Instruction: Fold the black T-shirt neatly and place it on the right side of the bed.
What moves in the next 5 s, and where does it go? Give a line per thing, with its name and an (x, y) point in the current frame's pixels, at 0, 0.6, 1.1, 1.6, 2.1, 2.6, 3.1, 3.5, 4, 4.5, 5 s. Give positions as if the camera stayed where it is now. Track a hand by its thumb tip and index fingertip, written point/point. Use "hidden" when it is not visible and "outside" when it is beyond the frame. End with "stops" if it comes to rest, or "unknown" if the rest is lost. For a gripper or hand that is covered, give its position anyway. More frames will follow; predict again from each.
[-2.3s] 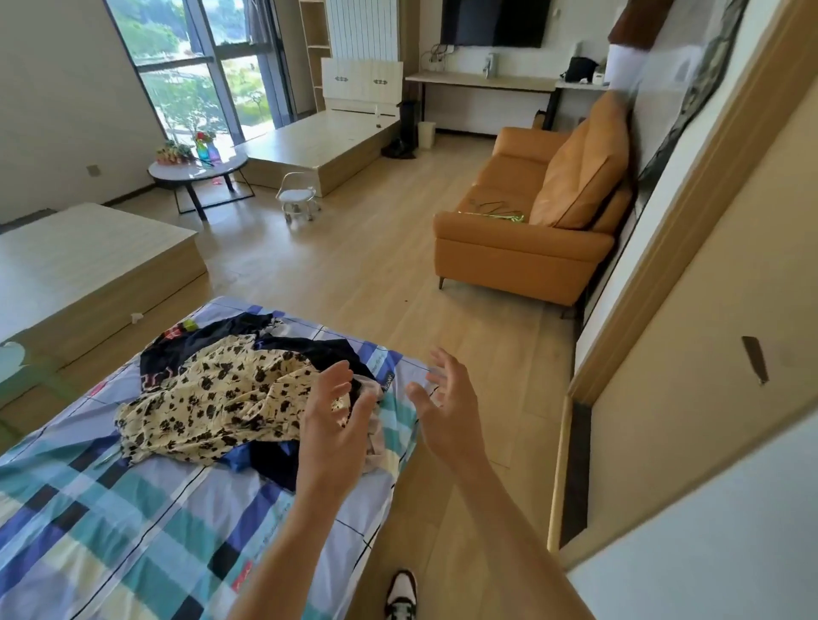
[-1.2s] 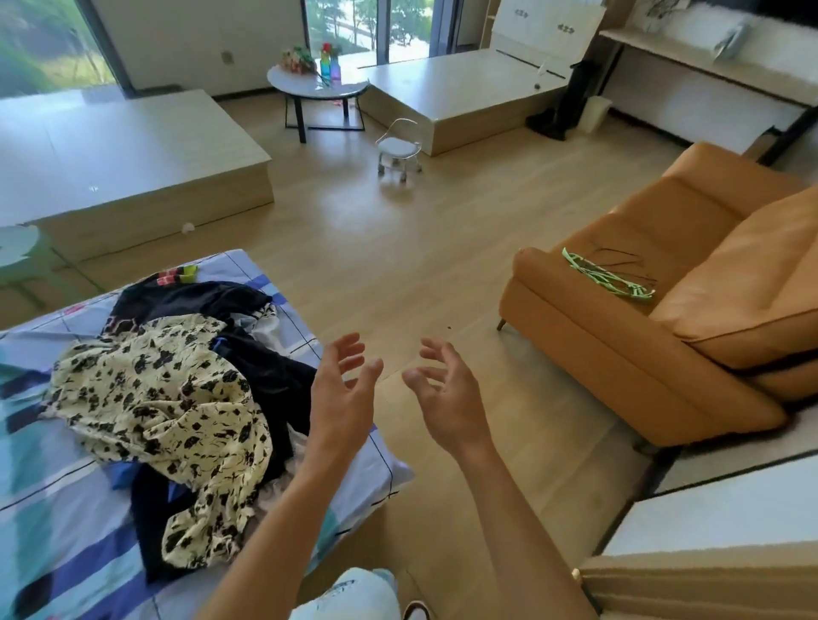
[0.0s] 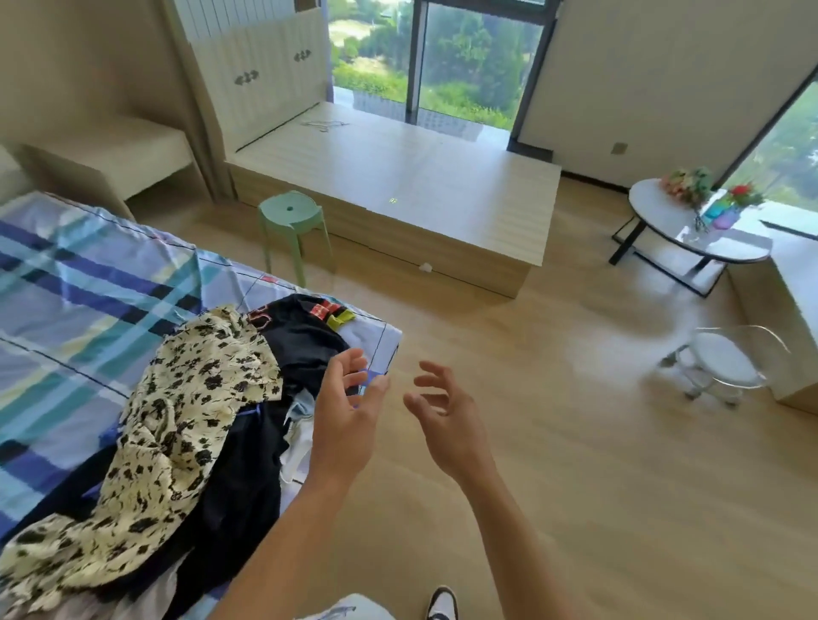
left hand: (383, 375)/(368, 349) (395, 216)/(383, 208) (359, 165)/(348, 163) (336, 122)/(328, 120) (256, 109)/(244, 117) (174, 131)/(163, 136) (160, 169)/(155, 180) (156, 206)/(158, 217) (179, 261)/(177, 272) (198, 234)/(195, 243) (215, 235)/(214, 243)
right hand: (409, 392)/(418, 362) (418, 226)/(414, 212) (378, 168)/(371, 162) (350, 124)/(341, 123) (266, 124)/(256, 123) (194, 128)/(181, 129) (171, 183)/(159, 189) (158, 210)/(149, 215) (174, 261)/(165, 270) (200, 240)/(189, 246) (209, 244)/(196, 251)

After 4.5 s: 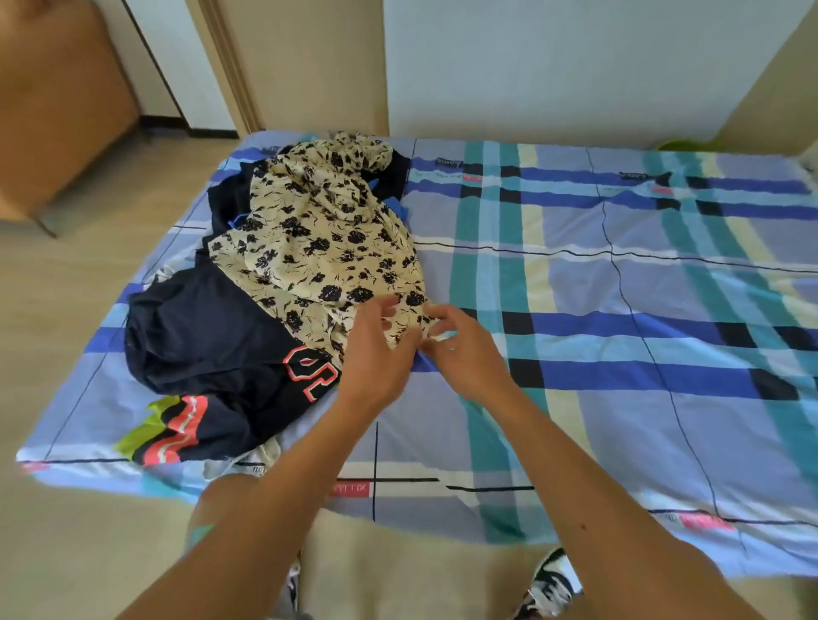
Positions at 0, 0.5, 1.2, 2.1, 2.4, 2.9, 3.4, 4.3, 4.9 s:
black T-shirt with red lettering and green trim: (224, 358) (224, 358) (224, 358) (224, 358) (224, 358) (213, 340) (322, 332) (455, 237) (476, 282)
left hand: (415, 325)/(397, 297) (395, 364)/(375, 335) (349, 376)/(331, 351) (363, 361)/(349, 344) (295, 409)/(261, 363) (264, 360)/(268, 350) (330, 272)/(336, 284) outside (452, 193)/(433, 125)
right hand: (418, 336)/(425, 310) (425, 376)/(436, 347) (360, 385)/(370, 354) (394, 373)/(401, 347) (352, 394)/(353, 370) (314, 392)/(323, 365) (347, 303)/(347, 311) (485, 190)/(490, 177) (564, 80)/(563, 57)

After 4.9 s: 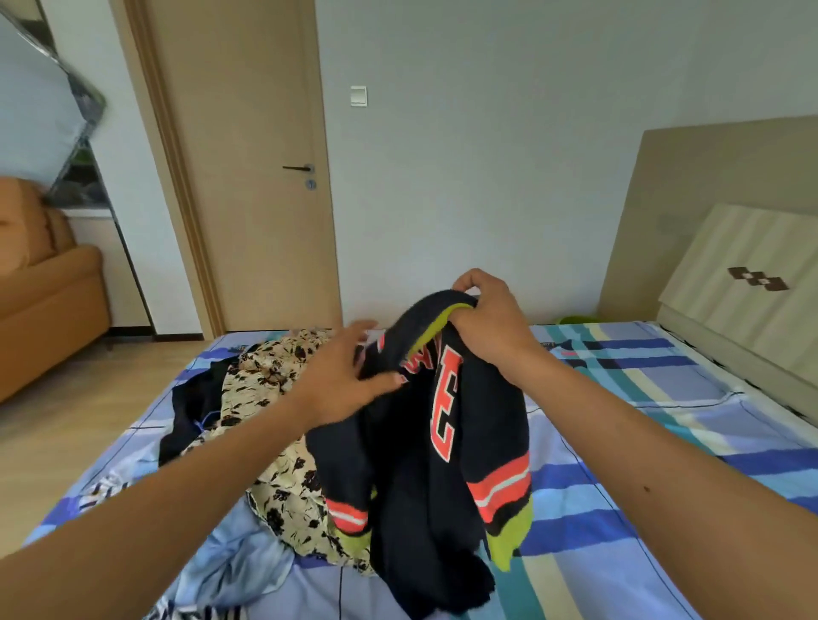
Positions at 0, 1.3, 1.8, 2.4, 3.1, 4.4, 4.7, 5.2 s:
black T-shirt with red lettering and green trim: (428, 441) (418, 463) (425, 451) (410, 467) (420, 477) (434, 482) (434, 490) (424, 501)
left hand: (399, 375)/(382, 332) (392, 343)/(389, 369) (348, 348)/(341, 369) (355, 361)/(334, 351) (318, 392)/(336, 394) (349, 400)/(350, 363) (368, 415)/(377, 391) (392, 505)/(392, 478)
right hand: (455, 307)/(451, 297) (441, 295)/(445, 323) (486, 259)/(501, 287) (500, 340)/(513, 341) (531, 360)/(520, 350) (524, 418)/(542, 338) (498, 439)/(507, 378) (448, 500)/(451, 460)

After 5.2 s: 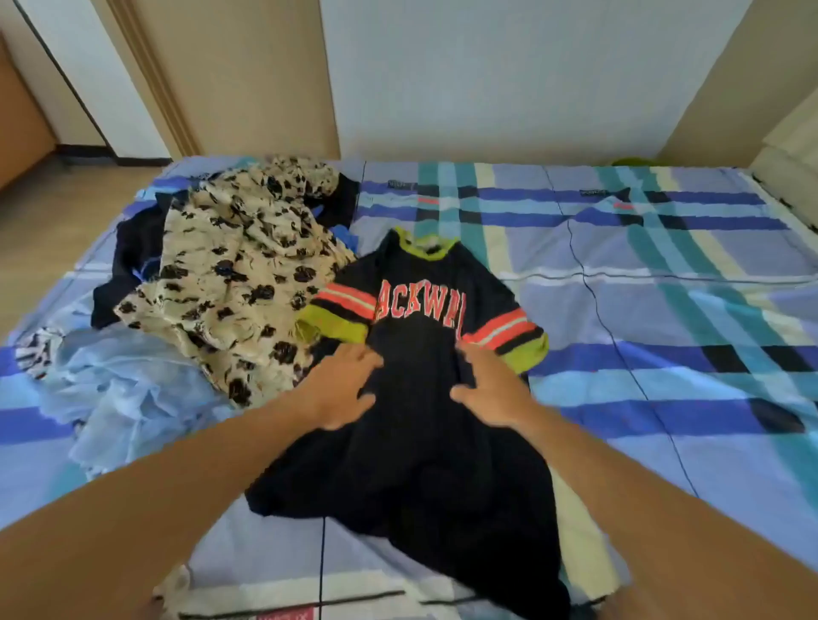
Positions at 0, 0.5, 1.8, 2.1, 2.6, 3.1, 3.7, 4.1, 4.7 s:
black T-shirt with red lettering and green trim: (419, 390) (410, 399) (415, 446) (418, 430) (415, 399) (415, 399) (425, 370) (419, 390) (409, 402)
left hand: (378, 394)/(381, 360) (356, 537)/(369, 496) (394, 476)/(394, 445) (437, 431)/(421, 390) (460, 396)/(443, 360) (459, 398)/(440, 363) (460, 397)/(441, 362) (461, 395)/(442, 362) (365, 400)/(350, 344)
right hand: (451, 393)/(460, 343) (438, 553)/(435, 512) (459, 475)/(471, 461) (511, 388)/(546, 374) (521, 343)/(526, 339) (592, 334)/(623, 340) (509, 265)/(511, 256) (472, 349)/(482, 322) (445, 391)/(466, 362)

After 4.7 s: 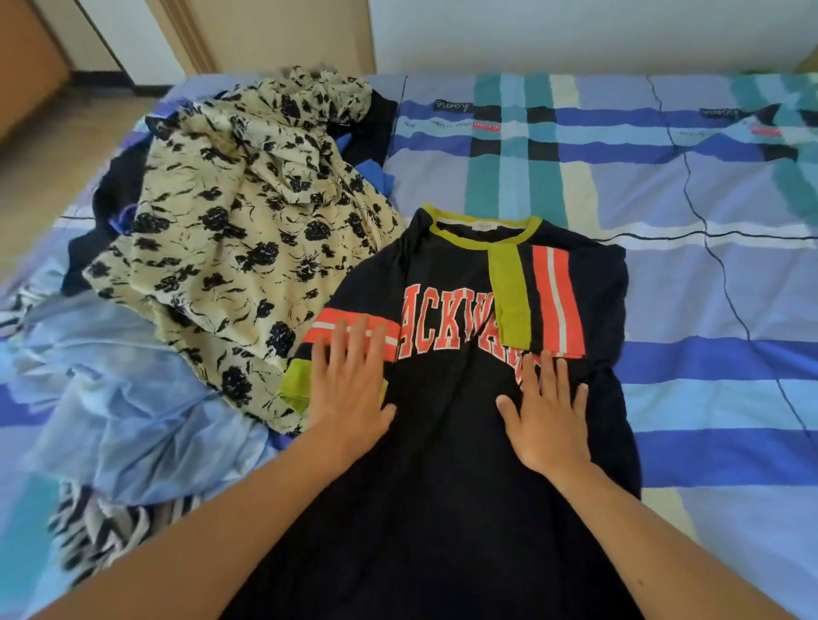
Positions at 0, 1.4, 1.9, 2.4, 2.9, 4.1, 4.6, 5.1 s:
black T-shirt with red lettering and green trim: (454, 409) (468, 400) (469, 387) (473, 392) (469, 424) (450, 565) (447, 548) (435, 563)
left hand: (395, 401)/(377, 325) (448, 309)/(438, 281) (434, 272)/(431, 255) (442, 283)/(414, 230) (442, 267)/(429, 256) outside outside/(340, 562) outside
right hand: (503, 391)/(533, 352) (425, 427)/(451, 364) (534, 285)/(535, 255) (544, 301)/(582, 225) (551, 328)/(558, 305) outside outside/(652, 610) outside

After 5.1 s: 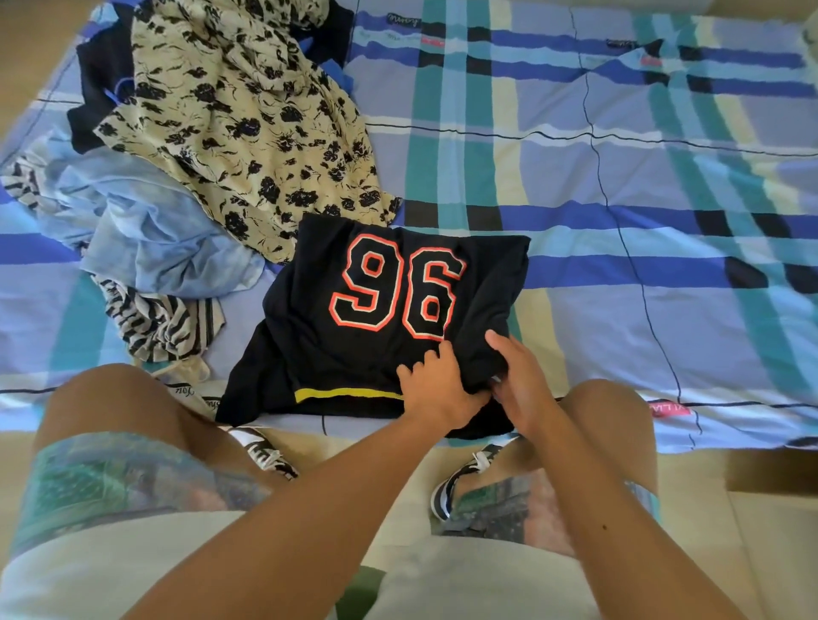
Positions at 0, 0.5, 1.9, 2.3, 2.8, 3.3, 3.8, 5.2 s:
black T-shirt with red lettering and green trim: (390, 326) (392, 323) (322, 297) (340, 321) (345, 329) (357, 353) (349, 273) (351, 302)
left hand: (488, 395)/(448, 356) (456, 405)/(458, 364) (261, 328)/(214, 281) (278, 395)/(278, 389) (314, 388)/(292, 353) (321, 418)/(328, 376) (267, 226)/(292, 256) (299, 236)/(311, 247)
right hand: (481, 336)/(473, 332) (495, 286)/(490, 295) (330, 368)/(360, 324) (378, 374)/(373, 337) (388, 400)/(382, 353) (415, 389)/(401, 360) (418, 217)/(407, 235) (385, 285)/(389, 274)

